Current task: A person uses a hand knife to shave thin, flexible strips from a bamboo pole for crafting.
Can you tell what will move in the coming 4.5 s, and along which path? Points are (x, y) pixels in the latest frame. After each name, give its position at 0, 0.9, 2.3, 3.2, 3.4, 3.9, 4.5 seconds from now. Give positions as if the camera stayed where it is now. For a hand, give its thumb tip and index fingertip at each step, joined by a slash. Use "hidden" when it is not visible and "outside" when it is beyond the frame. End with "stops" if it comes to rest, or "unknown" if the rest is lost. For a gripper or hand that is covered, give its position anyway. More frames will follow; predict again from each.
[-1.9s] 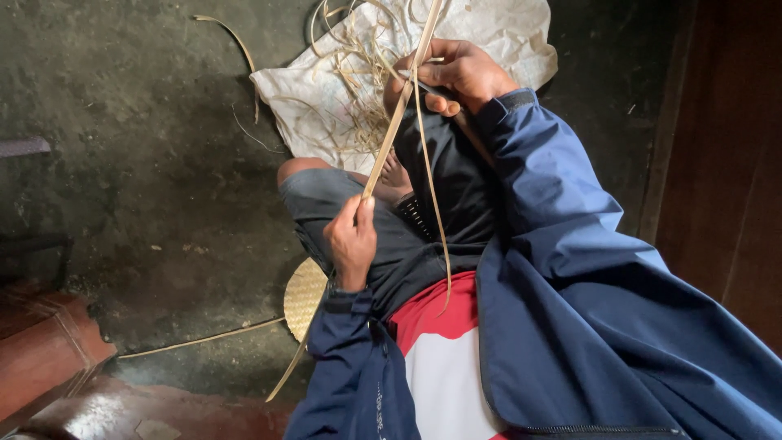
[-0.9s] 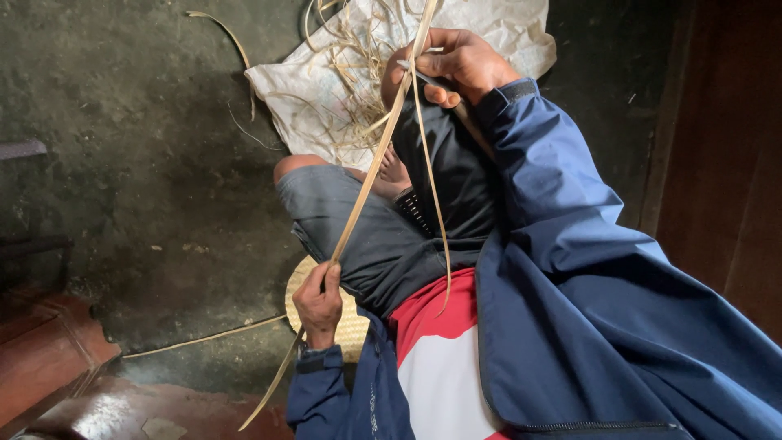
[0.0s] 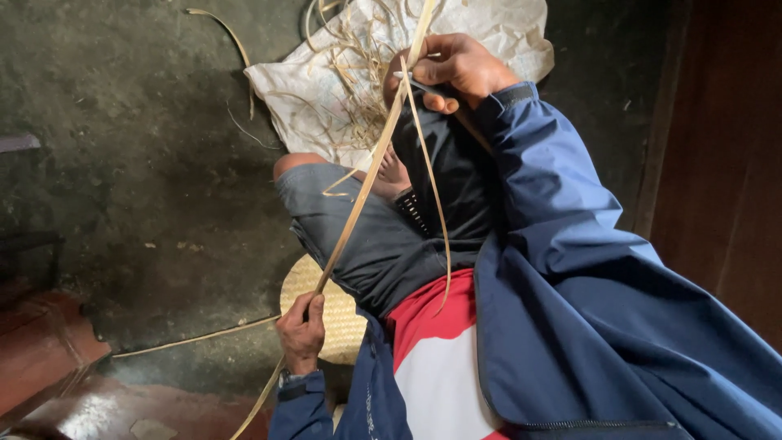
long flat bamboo strip: (363, 196) (402, 80) (403, 88) (406, 97) (402, 105) (390, 140) (386, 152)
left hand: (320, 299)/(320, 297) (410, 90)/(403, 81) (403, 114)/(397, 106) (405, 111)/(398, 120) (400, 127)/(394, 135) (377, 181)/(377, 188) (363, 219)/(363, 222)
right hand: (412, 74)/(405, 68) (409, 79)/(397, 71) (425, 73)/(406, 47) (421, 84)/(410, 72) (431, 87)/(409, 71) (424, 78)/(413, 70) (425, 78)/(412, 69)

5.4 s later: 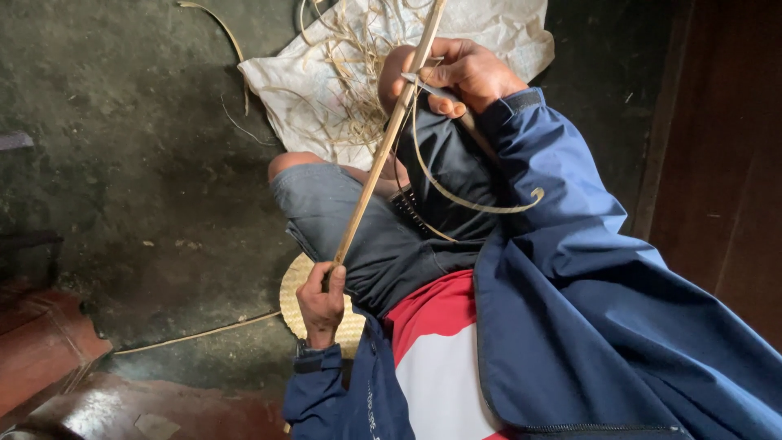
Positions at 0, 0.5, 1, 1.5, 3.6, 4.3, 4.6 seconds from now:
long flat bamboo strip: (378, 166) (381, 167) (362, 185) (419, 67) (346, 104) (387, 138) (382, 147)
hand knife: (452, 101) (455, 97) (446, 103) (454, 109) hidden (449, 109) (459, 79)
left hand: (341, 268)/(339, 275) (335, 293)/(333, 298) (361, 213)/(352, 206) (423, 92)/(409, 93) (346, 150)/(339, 136) (386, 177)/(379, 169) (349, 249)/(344, 242)

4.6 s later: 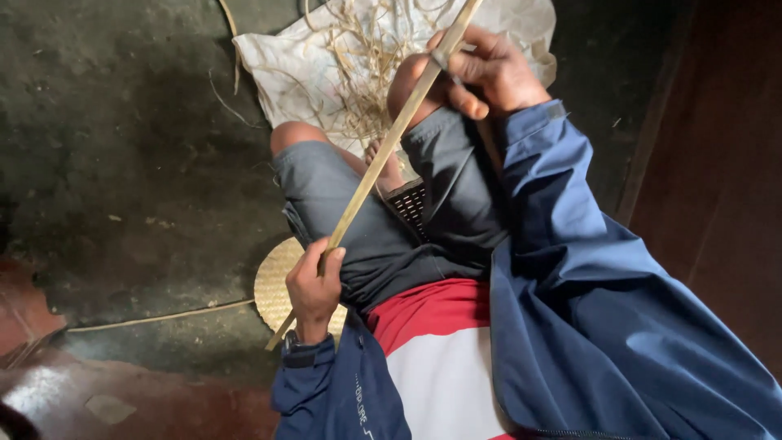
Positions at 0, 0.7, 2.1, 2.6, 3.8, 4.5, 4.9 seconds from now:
long flat bamboo strip: (384, 153) (379, 115) (409, 84) (402, 102) (387, 168) (384, 175) (383, 168)
hand knife: (470, 95) (435, 133) (448, 128) (445, 130) (465, 114) (470, 111) (471, 102)
left hand: (337, 252)/(332, 243) (385, 146)/(369, 125) (415, 113)/(399, 111) (403, 130)/(387, 149) (359, 252)/(350, 271) (339, 286)/(334, 307) (331, 297)/(326, 318)
right hand: (448, 61)/(433, 48) (408, 111)/(381, 62) (414, 108)/(395, 93) (412, 111)/(393, 99) (439, 84)/(418, 76) (447, 80)/(424, 70) (444, 76)/(423, 67)

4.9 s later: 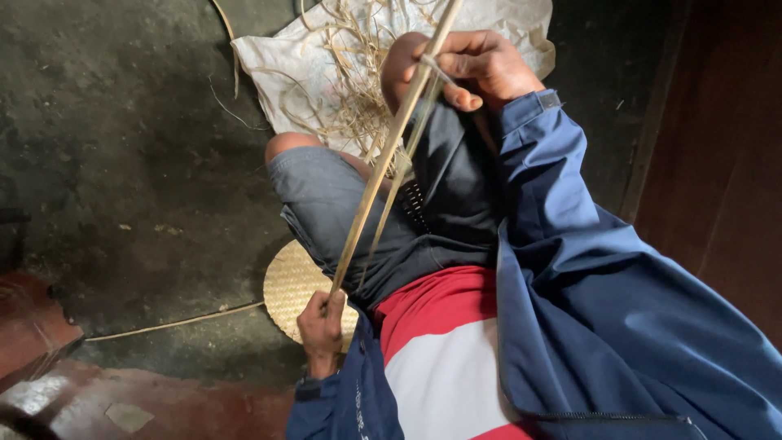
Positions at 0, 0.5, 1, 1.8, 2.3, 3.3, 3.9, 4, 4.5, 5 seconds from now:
long flat bamboo strip: (382, 165) (389, 155) (414, 76) (407, 108) (391, 152) (388, 173) (387, 178) (388, 177) (391, 127) (417, 71)
hand knife: (466, 93) (457, 105) (460, 113) (457, 111) (457, 108) (463, 107) (465, 105) (464, 109) (449, 115) (458, 108)
left hand: (339, 296)/(335, 318) (373, 212)/(375, 219) (415, 103)/(412, 97) (404, 131)/(401, 141) (377, 199)/(379, 211) (361, 263)/(363, 272) (352, 293)/(356, 303) (350, 296)/(354, 307) (396, 164)/(386, 149) (427, 93)/(412, 93)
right hand: (438, 69)/(416, 62) (431, 77)/(418, 59) (428, 92)/(405, 59) (428, 87)/(407, 75) (427, 86)/(406, 77) (434, 81)/(418, 69) (437, 79)/(417, 67) (435, 79)/(416, 69) (415, 90)/(402, 81) (424, 86)/(411, 78)

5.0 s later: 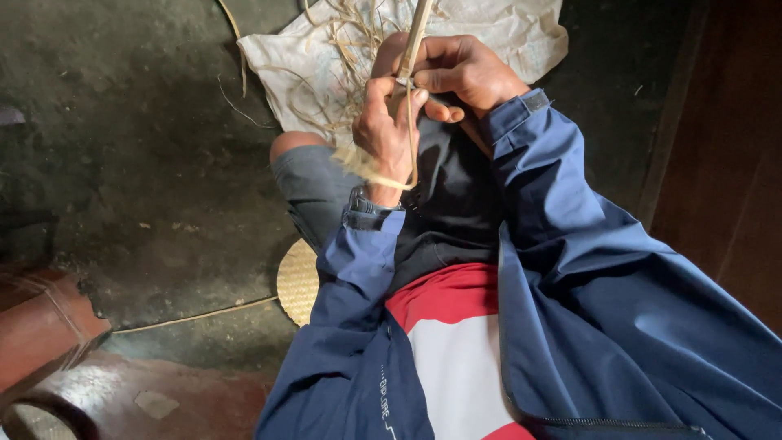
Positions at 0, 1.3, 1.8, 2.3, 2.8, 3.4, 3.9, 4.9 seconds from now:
long flat bamboo strip: (407, 67) (370, 156) (387, 111) (393, 75) (405, 70) (398, 88) (395, 92) (387, 116)
hand knife: (450, 105) (463, 61) (452, 87) (439, 112) (444, 113) (445, 104) (443, 105) (439, 109)
left hand: (418, 90)/(404, 89) (353, 248)/(353, 251) (384, 142)/(397, 147) (398, 107)/(398, 115) (411, 97)/(405, 100) (415, 93)/(395, 106) (413, 97)/(391, 127) (393, 128)/(381, 152)
right hand: (413, 84)/(400, 75) (426, 35)/(425, 37) (415, 51)/(415, 49) (413, 93)/(388, 68) (410, 93)/(395, 70) (411, 78)/(409, 73) (410, 84)/(408, 72) (406, 84)/(403, 77)

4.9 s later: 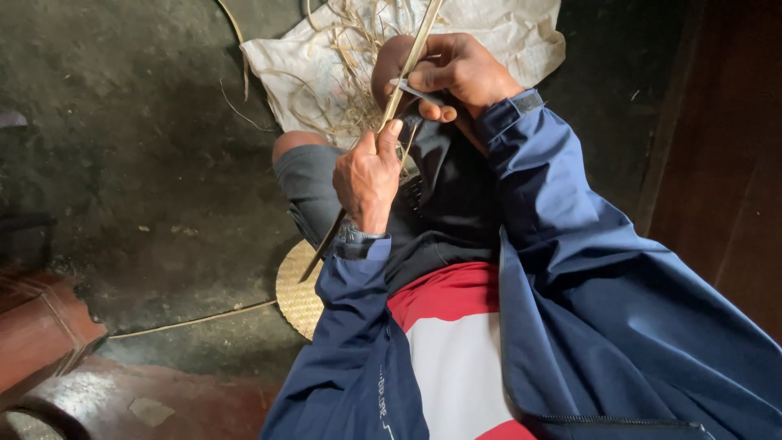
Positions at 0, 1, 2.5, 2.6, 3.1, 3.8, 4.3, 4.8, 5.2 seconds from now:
long flat bamboo strip: (390, 112) (384, 151) (370, 183) (370, 180) (378, 150) (396, 72) (408, 69) (402, 81) (407, 70)
hand knife: (441, 105) (455, 88) (461, 87) (461, 82) (455, 89) (439, 107) (444, 102) (448, 95) (446, 102)
left hand: (396, 125)/(383, 150) (367, 212)/(358, 232) (329, 285)/(321, 301) (325, 291)/(318, 307) (368, 202)/(367, 213) (408, 100)/(404, 116) (417, 88)/(407, 94) (418, 84)/(399, 113) (407, 98)/(395, 129)
right hand: (409, 80)/(406, 73) (426, 59)/(423, 58) (430, 57)/(422, 64) (432, 47)/(431, 61) (422, 58)/(417, 54) (410, 88)/(391, 65) (412, 82)/(401, 69) (416, 73)/(410, 69) (416, 79)/(410, 74)

